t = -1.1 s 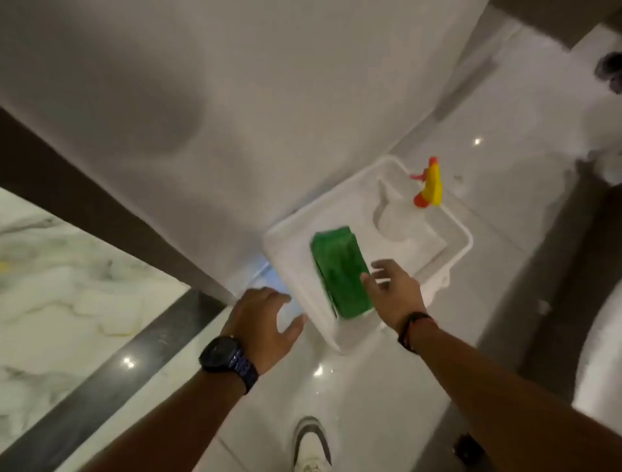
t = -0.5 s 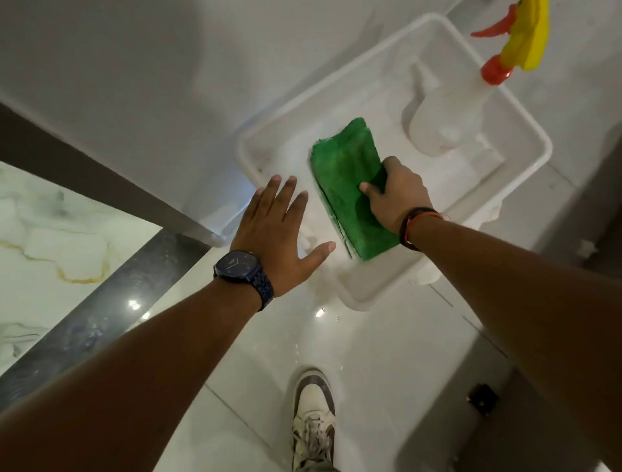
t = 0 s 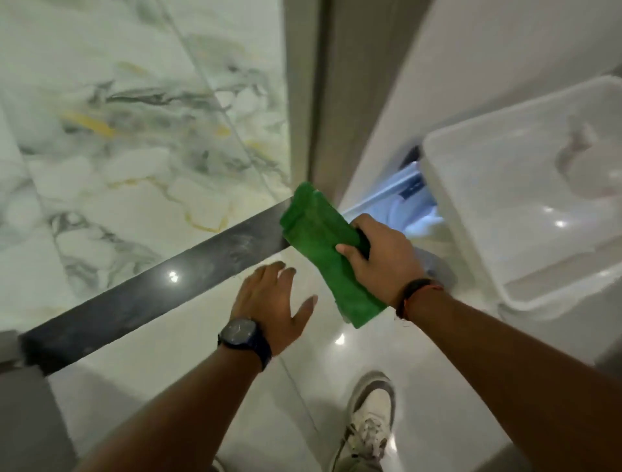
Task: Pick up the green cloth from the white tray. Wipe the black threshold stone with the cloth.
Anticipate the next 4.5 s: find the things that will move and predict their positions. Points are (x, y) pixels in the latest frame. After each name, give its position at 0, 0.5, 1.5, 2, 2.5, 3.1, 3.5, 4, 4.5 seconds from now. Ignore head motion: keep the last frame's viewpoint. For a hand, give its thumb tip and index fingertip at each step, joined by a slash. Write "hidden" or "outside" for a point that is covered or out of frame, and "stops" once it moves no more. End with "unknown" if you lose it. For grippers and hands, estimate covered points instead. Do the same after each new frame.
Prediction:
green cloth: (330, 253) (256, 243) (241, 263) (285, 231) (221, 262) (255, 240) (206, 273) (234, 261) (184, 283)
left hand: (314, 294)/(292, 271) (243, 312)/(216, 287) (226, 304)/(203, 284) (226, 304)/(204, 285) (225, 305)/(203, 285) (194, 314)/(164, 303) (193, 316)/(163, 305) (161, 327)/(128, 327) (161, 327)/(128, 326)
right hand: (338, 243)/(349, 240) (257, 240)/(265, 234) (229, 273)/(220, 256) (272, 230)/(274, 214) (209, 269)/(198, 253) (241, 243)/(238, 227) (197, 282)/(182, 268) (222, 267)/(216, 252) (178, 292)/(156, 280)

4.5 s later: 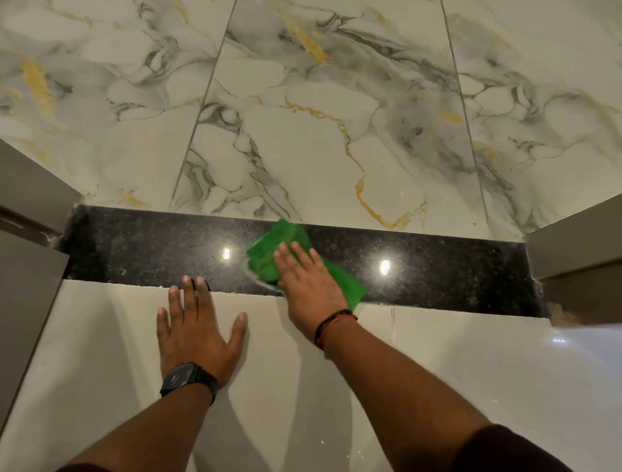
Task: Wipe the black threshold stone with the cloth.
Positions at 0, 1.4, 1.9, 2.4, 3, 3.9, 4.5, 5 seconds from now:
green cloth: (303, 271) (295, 253) (217, 269) (207, 231) (209, 242) (206, 232) (450, 269) (474, 375)
left hand: (238, 313)/(198, 282) (160, 304)/(105, 283) (157, 304)/(101, 284) (158, 302)/(99, 283) (154, 304)/(98, 284) (143, 304)/(85, 293) (280, 330)/(233, 293) (381, 368)/(364, 311)
right hand: (290, 278)/(277, 243) (278, 257)/(274, 227) (213, 289)/(185, 262) (193, 237)/(180, 202) (194, 249)/(176, 221) (190, 234)/(179, 208) (434, 269)/(432, 243) (474, 352)/(477, 322)

